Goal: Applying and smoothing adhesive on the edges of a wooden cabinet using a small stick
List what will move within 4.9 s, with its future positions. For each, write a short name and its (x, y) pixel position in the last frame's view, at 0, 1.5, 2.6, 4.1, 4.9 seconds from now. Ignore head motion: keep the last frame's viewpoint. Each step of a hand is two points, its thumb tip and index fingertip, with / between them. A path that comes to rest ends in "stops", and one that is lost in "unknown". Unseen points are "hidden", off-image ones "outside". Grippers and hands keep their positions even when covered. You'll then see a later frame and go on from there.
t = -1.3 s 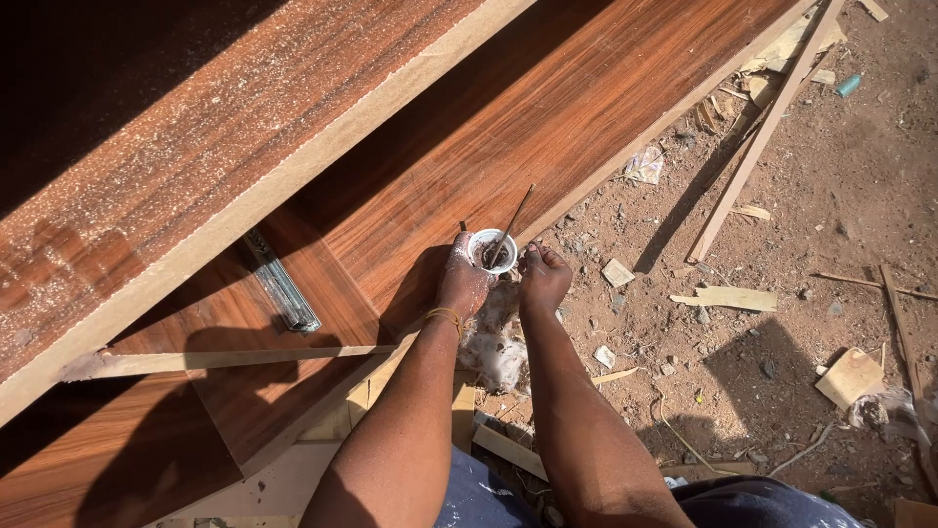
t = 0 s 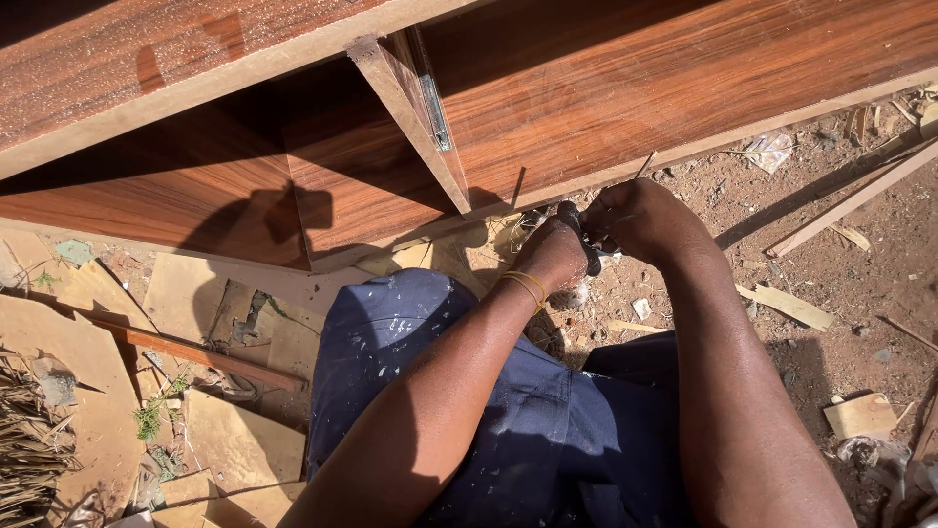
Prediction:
small white cup of brown adhesive: (583, 235) (418, 266) (399, 281) (403, 273) (290, 331)
thin wooden stick: (633, 179) (434, 235) (409, 247) (408, 242) (283, 299)
left hand: (581, 242)/(576, 241) (421, 293)/(411, 267) (395, 302)/(392, 278) (396, 288)/(390, 274) (292, 353)/(289, 340)
right hand: (589, 225)/(585, 228) (488, 221)/(487, 219) (468, 224)/(469, 220) (432, 231)/(432, 241) (317, 286)/(318, 285)

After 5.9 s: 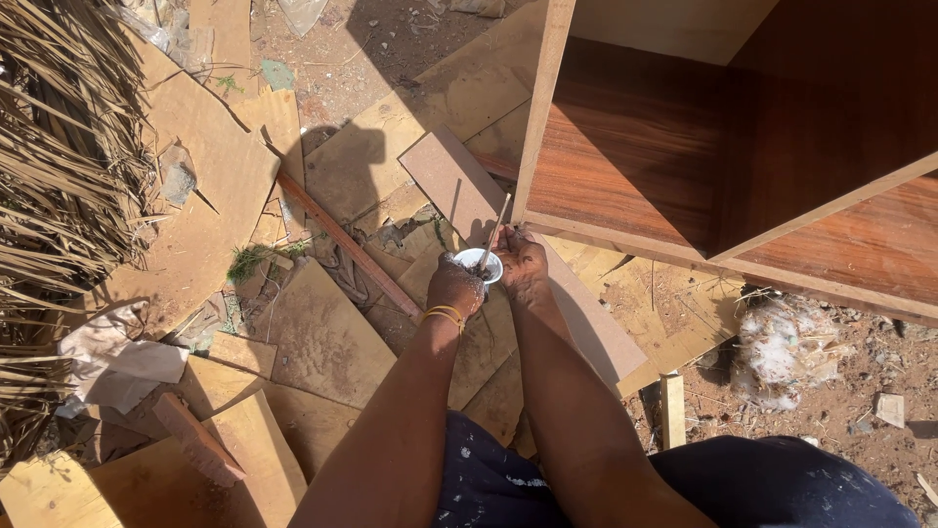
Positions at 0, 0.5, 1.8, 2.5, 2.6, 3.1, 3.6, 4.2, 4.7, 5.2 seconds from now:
small white cup of brown adhesive: (478, 267) (474, 268) (487, 260) (484, 261) (484, 261) (492, 263) (505, 283) (695, 270) (763, 246) (762, 236)
thin wooden stick: (495, 230) (488, 231) (495, 224) (491, 223) (491, 223) (493, 227) (507, 250) (645, 231) (883, 199) (869, 181)
left hand: (466, 282)/(456, 264) (464, 282)/(449, 263) (480, 273)/(463, 260) (483, 270)/(463, 264) (485, 267)/(462, 263) (493, 268)/(469, 267) (499, 290)/(483, 293) (699, 306)/(690, 261) (819, 282)/(784, 223) (810, 268)/(774, 214)
right hand: (508, 234)/(507, 223) (509, 227)/(514, 217) (525, 238)/(518, 233) (523, 223)/(511, 221) (526, 231)/(515, 233) (517, 247)/(515, 248) (526, 229)/(523, 236) (686, 272)/(686, 279) (758, 237)/(742, 251) (760, 240)/(741, 230)

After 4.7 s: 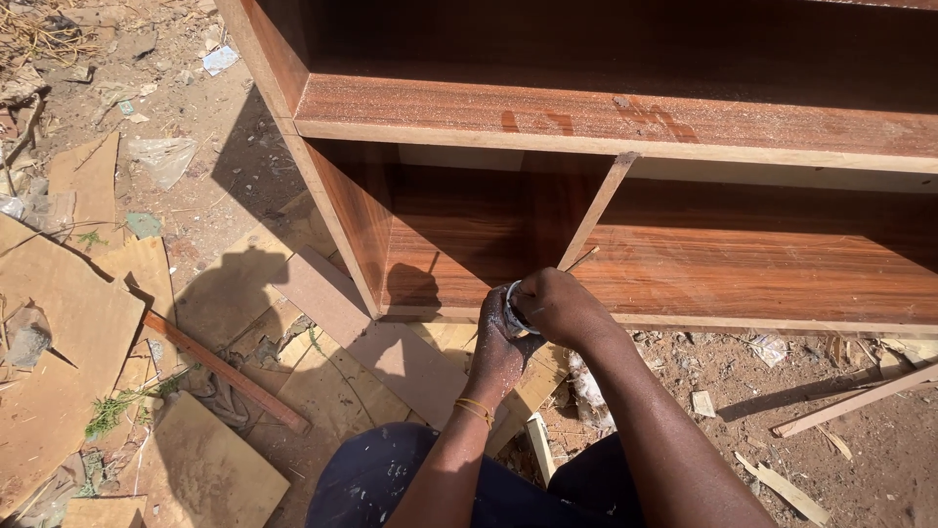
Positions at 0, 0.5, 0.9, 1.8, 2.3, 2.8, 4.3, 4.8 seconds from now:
small white cup of brown adhesive: (520, 308) (518, 301) (525, 303) (581, 325) (862, 499) hidden hidden hidden
thin wooden stick: (575, 264) (565, 254) (582, 260) (644, 292) outside hidden hidden hidden
left hand: (559, 326)/(529, 290) (553, 317)/(521, 285) (562, 326)/(539, 290) (616, 358)/(605, 319) outside/(900, 475) unknown
right hand: (523, 301)/(521, 312) (513, 305)/(504, 299) (543, 312)/(539, 314) (622, 320)/(625, 318) outside unknown

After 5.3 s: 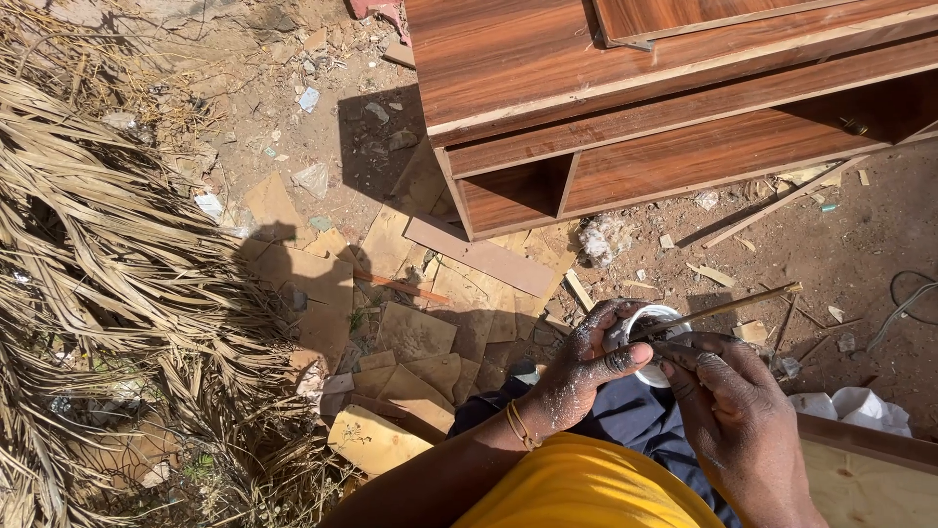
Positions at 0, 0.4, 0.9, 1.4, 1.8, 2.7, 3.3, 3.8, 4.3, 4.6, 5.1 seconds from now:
small white cup of brown adhesive: (655, 343) (662, 343) (667, 338) (699, 341) (724, 357) (775, 392) (799, 362) outside outside outside outside
thin wooden stick: (721, 308) (735, 313) (712, 308) (735, 354) (748, 381) (821, 414) (864, 349) outside outside outside outside
small flat scraper blade: (663, 348) (673, 347) hidden hidden hidden hidden (786, 362) hidden hidden hidden outside
left hand: (645, 349)/(649, 312) (649, 334)/(661, 304) (649, 310)/(669, 299) (686, 307)/(703, 302) (724, 335)/(729, 334) (798, 363)/(781, 386) (810, 322)/(769, 344) outside outside outside outside
right hand: (673, 371)/(663, 348) (688, 371)/(681, 360) (718, 354)/(725, 338) (704, 358)/(701, 327) (695, 370)/(701, 382) (744, 398)/(733, 390) (791, 376)/(790, 380) outside outside outside outside

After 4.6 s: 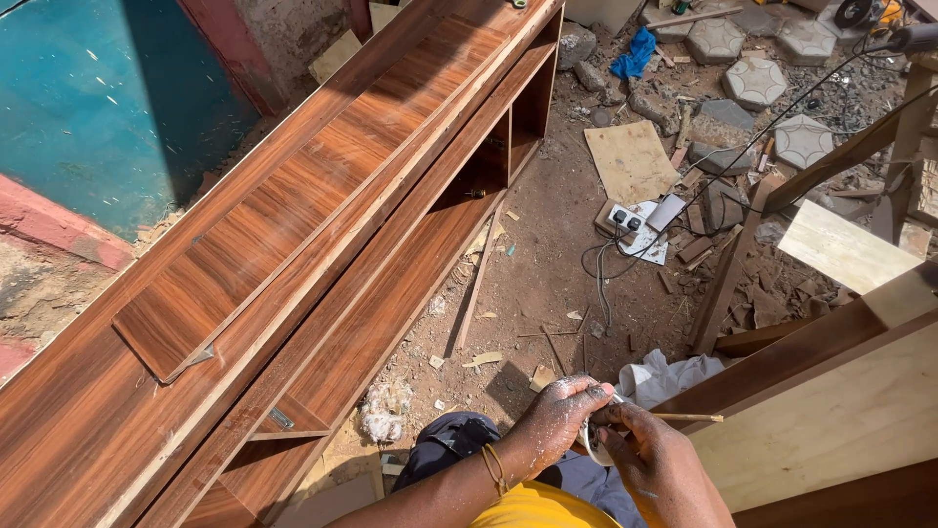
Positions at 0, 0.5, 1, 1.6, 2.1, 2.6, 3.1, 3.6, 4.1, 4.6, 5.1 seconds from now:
small white cup of brown adhesive: (605, 430) (606, 258) (651, 153) (726, 65) outside outside outside outside outside outside outside
thin wooden stick: (670, 417) (655, 246) (695, 141) (773, 43) outside outside outside outside outside outside outside
small flat scraper blade: hidden (610, 273) (648, 174) (733, 59) (714, 4) outside hidden hidden hidden hidden hidden
left hand: (611, 388)/(601, 407) (613, 228)/(606, 241) (657, 125)/(658, 138) (730, 30)/(733, 53) outside outside outside outside outside outside outside
right hand: (607, 432)/(594, 424) (604, 281)/(598, 266) (657, 176)/(643, 176) (735, 60)/(727, 67) (720, 2)/(705, 8) outside outside outside outside outside outside

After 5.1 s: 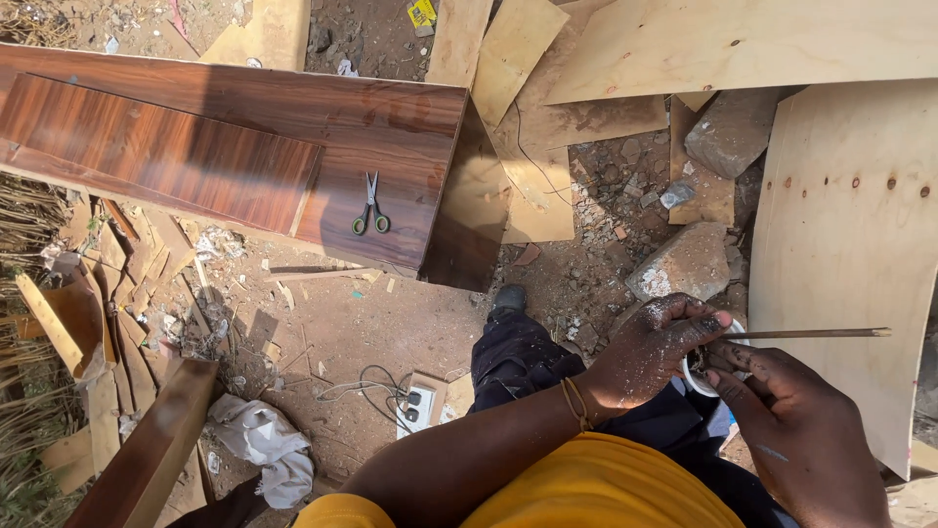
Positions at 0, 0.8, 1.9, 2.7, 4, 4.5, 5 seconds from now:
small white cup of brown adhesive: (712, 356) (817, 465) (627, 427) (521, 306) (516, 243) (517, 256) (517, 282)
thin wooden stick: (803, 333) (913, 422) (641, 380) (514, 286) (514, 236) (513, 244) (508, 271)
small flat scraper blade: hidden hidden (632, 433) hidden (509, 201) (510, 204) (505, 248)
left hand: (706, 349)/(731, 323) (813, 410)/(793, 429) (614, 404)/(620, 412) (515, 294)/(521, 294) (513, 238)/(514, 237) (513, 253)/(515, 255) (514, 284)/(517, 287)
right hand: (721, 375)/(708, 350) (825, 473)/(796, 456) (641, 432)/(637, 419) (525, 295)/(522, 294) (510, 199)/(510, 195) (510, 204)/(506, 205) (506, 248)/(505, 247)

